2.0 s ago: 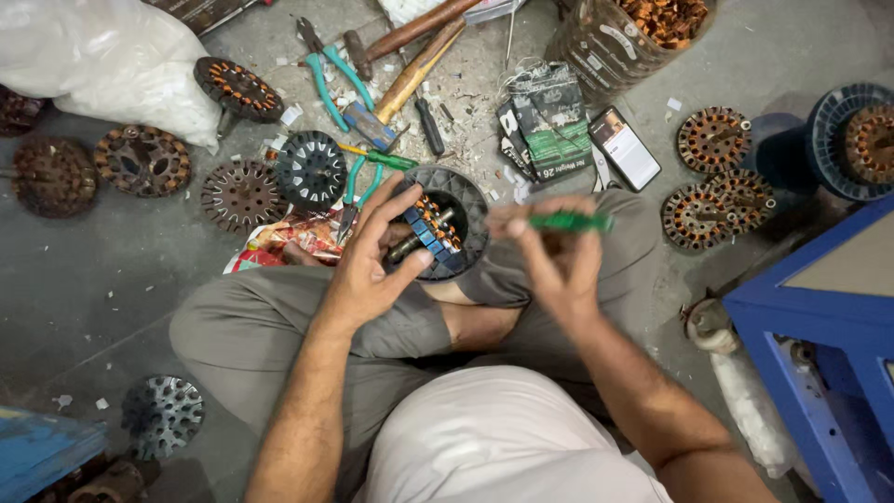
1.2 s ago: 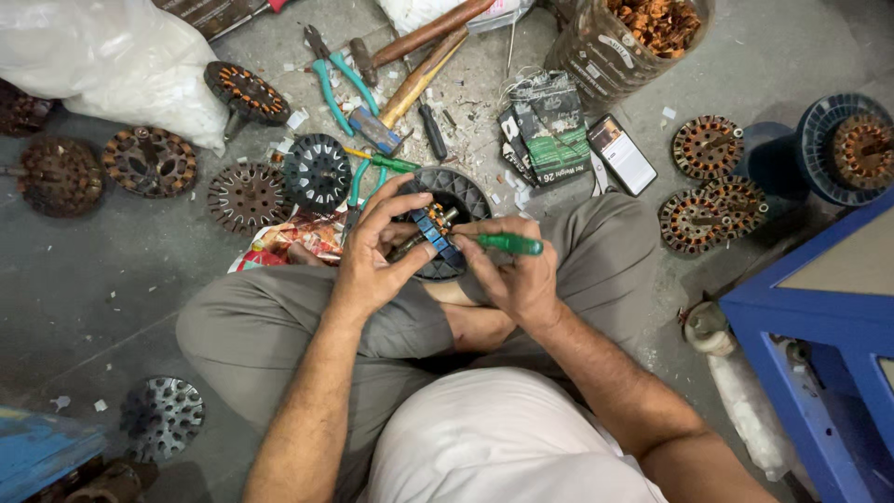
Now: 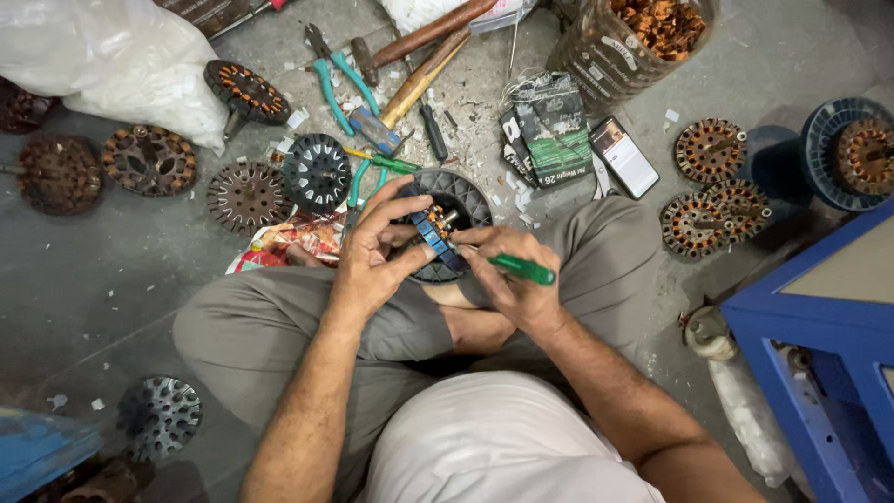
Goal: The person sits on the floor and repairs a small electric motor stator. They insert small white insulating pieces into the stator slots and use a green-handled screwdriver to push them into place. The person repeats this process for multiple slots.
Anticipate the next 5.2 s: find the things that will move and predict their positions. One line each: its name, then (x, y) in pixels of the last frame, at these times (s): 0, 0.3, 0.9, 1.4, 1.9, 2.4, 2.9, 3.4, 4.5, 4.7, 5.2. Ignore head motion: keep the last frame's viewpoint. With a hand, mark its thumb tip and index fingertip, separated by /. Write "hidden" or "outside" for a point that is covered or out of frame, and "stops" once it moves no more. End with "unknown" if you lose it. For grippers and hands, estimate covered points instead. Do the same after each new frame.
blue motor stator with copper windings and shaft: (434, 236) (433, 237) (429, 228) (433, 228) (436, 229) (434, 224) (451, 225) (449, 220) (424, 233) stops
green-handled screwdriver: (504, 261) (498, 244) (490, 238) (487, 214) (485, 187) (479, 197) (482, 176) (455, 210) hidden hidden hidden
left hand: (431, 255)/(426, 203) (430, 255)/(424, 201) (463, 273)/(432, 235) (460, 271)/(439, 233) (460, 271)/(437, 239) (460, 264)/(432, 233) (471, 273)/(419, 196) (436, 289)/(388, 198) (381, 287)/(371, 269) (387, 297)/(378, 284) (469, 312)/(486, 305)
right hand: (467, 252)/(483, 254) (461, 247)/(478, 236) (458, 238)/(482, 214) (461, 228)/(478, 198) (456, 222)/(469, 175) (451, 225)/(466, 197) (495, 207)/(489, 178) (501, 189)/(510, 177) (505, 186)/(502, 180) (507, 177)/(505, 174) (489, 304)/(484, 291)

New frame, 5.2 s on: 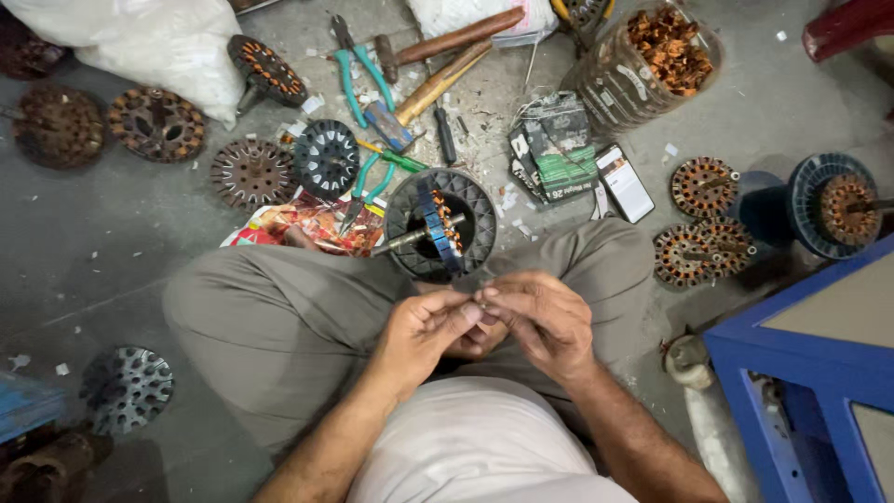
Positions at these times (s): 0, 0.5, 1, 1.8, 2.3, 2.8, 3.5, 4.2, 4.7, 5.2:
small white insulating piece: (479, 298) (470, 313) (473, 324) (477, 299) (472, 297) (470, 282) (454, 230) hidden hidden hidden
left hand: (472, 312)/(489, 307) (465, 322)/(460, 311) (469, 334)/(463, 325) (466, 309)/(465, 291) (465, 304)/(461, 292) (459, 289)/(457, 276) (426, 233)/(436, 185) (430, 232)/(436, 184) (431, 231)/(434, 185) (432, 240)/(435, 186)
right hand: (495, 304)/(493, 290) (490, 318)/(486, 306) (493, 331)/(491, 318) (492, 313)/(486, 291) (481, 305)/(482, 290) (477, 291)/(477, 276) (466, 240)/(455, 221) stops

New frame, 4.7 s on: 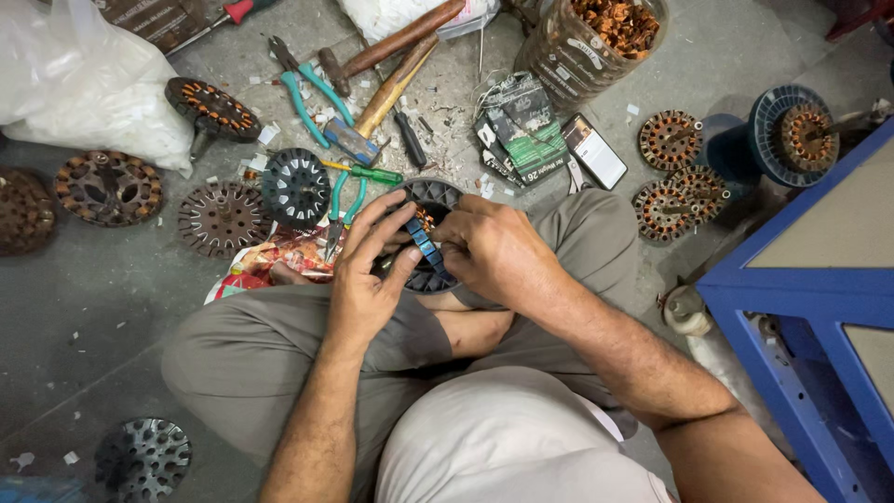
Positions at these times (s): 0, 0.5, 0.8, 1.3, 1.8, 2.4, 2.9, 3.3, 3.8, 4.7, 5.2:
left hand: (418, 252)/(412, 206) (421, 261)/(413, 207) (427, 264)/(414, 207) (429, 262)/(415, 210) (428, 264)/(416, 211) (417, 265)/(412, 208) (417, 266)/(402, 244) (418, 264)/(412, 255) (418, 265)/(410, 253) (414, 257)/(407, 245) (412, 255)/(402, 242)
right hand: (452, 254)/(440, 238) (452, 251)/(439, 236) (452, 250)/(439, 237) (454, 259)/(439, 239) (451, 260)/(443, 246) (445, 254)/(436, 241) (447, 249)/(444, 240) (443, 255)/(438, 242) (443, 253)/(438, 246) (441, 248)/(438, 232) (438, 238)/(431, 216)

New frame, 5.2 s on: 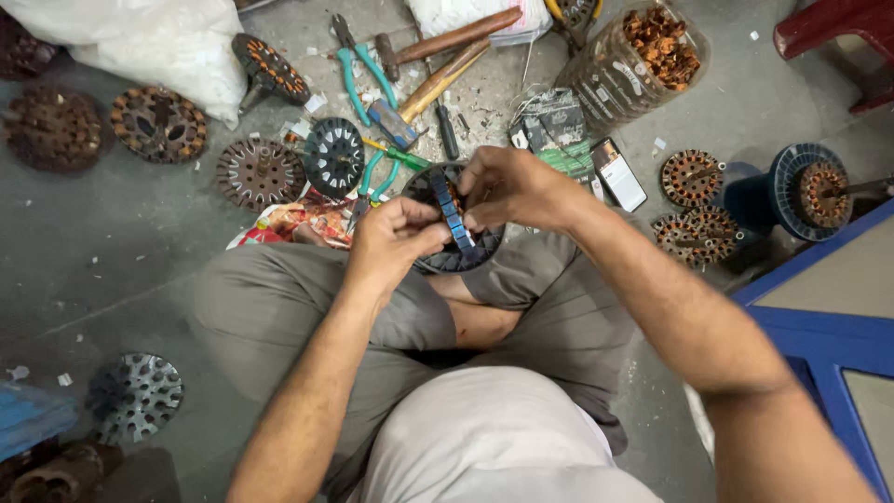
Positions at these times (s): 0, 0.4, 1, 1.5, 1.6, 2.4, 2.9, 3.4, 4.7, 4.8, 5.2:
blue motor stator with copper windings and shaft: (453, 215) (459, 217) (487, 210) (481, 208) (478, 210) (465, 217) (465, 217) (461, 218) stops
green-handled screwdriver: hidden hidden hidden (491, 183) (507, 183) (542, 259) (526, 228) (541, 245) (510, 221) (505, 222) (515, 211)
left hand: (443, 227)/(435, 213) (464, 264)/(427, 169) (509, 258)/(472, 148) (504, 258)/(469, 150) (501, 259)/(467, 154) (459, 238)/(457, 184) (458, 237)/(459, 187) (455, 235)/(454, 186) (481, 259)/(457, 217) stops
right hand: (473, 212)/(469, 190) (497, 222)/(499, 207) (473, 214)/(476, 205) (482, 205)/(496, 194) (490, 205)/(502, 189) (506, 252)/(532, 241) (493, 232)/(517, 216) (501, 241)/(527, 231) (485, 225)/(503, 204) (482, 226)/(498, 207) (483, 220)/(502, 199)

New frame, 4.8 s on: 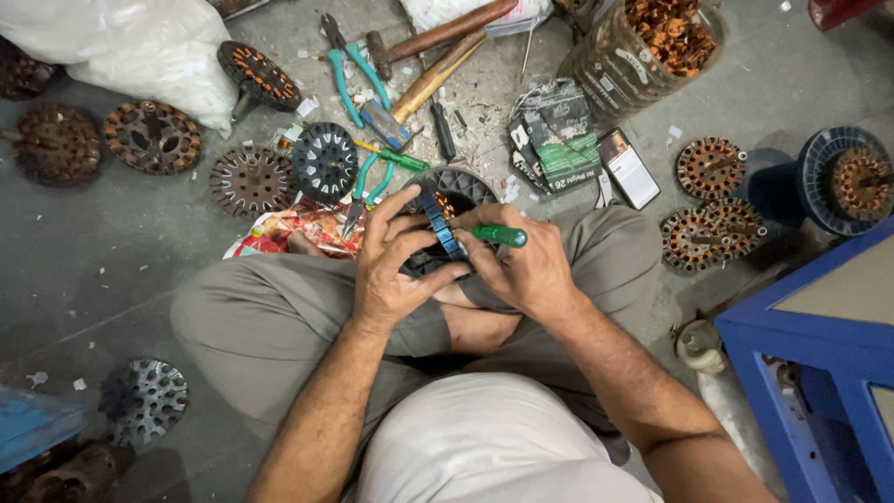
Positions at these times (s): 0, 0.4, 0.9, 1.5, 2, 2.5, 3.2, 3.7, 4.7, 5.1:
green-handled screwdriver: (486, 233) (497, 221) (497, 191) (546, 172) hidden hidden hidden hidden hidden hidden
left hand: (467, 271)/(437, 233) (465, 270)/(442, 233) (464, 268)/(444, 232) (467, 262)/(433, 223) (473, 268)/(423, 185) (468, 265)/(423, 189) (475, 275)/(422, 189) (437, 250)/(397, 198) (472, 318)/(471, 306) (475, 315)/(471, 310)
right hand: (464, 238)/(477, 218) (465, 231)/(483, 210) (469, 222)/(488, 183) (507, 200)/(523, 173) (502, 214)/(497, 206) (513, 192)/(518, 193) (513, 189)/(515, 187) (522, 181)/(521, 188) (499, 321)/(493, 301) (489, 318)/(498, 310)

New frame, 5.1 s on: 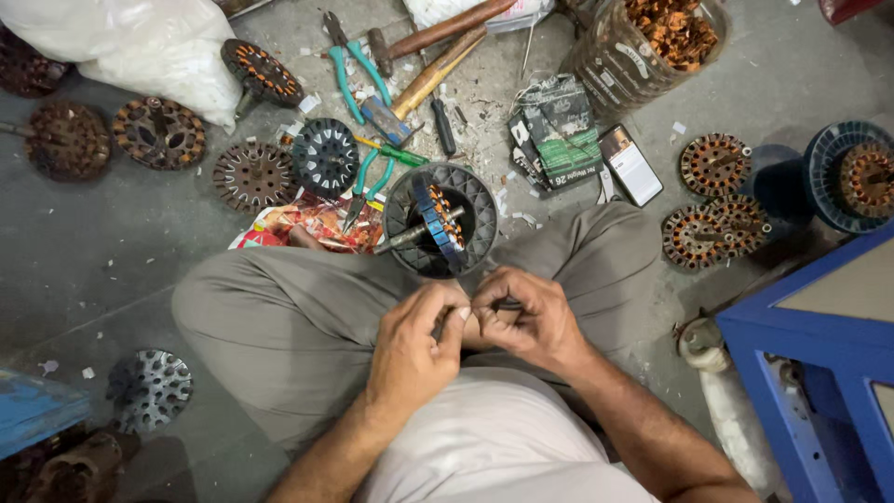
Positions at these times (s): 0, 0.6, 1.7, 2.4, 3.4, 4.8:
small white insulating piece: (471, 297) (473, 287) (450, 231) hidden hidden hidden
left hand: (463, 307)/(459, 302) (464, 297)/(461, 280) (418, 229)/(422, 179) (423, 227)/(424, 178) (430, 240)/(426, 180) (433, 242)/(423, 181)
right hand: (479, 311)/(487, 303) (485, 296)/(481, 277) (464, 242)/(457, 225) (458, 237)/(447, 218) (457, 234)/(448, 216) (460, 247)/(447, 219)

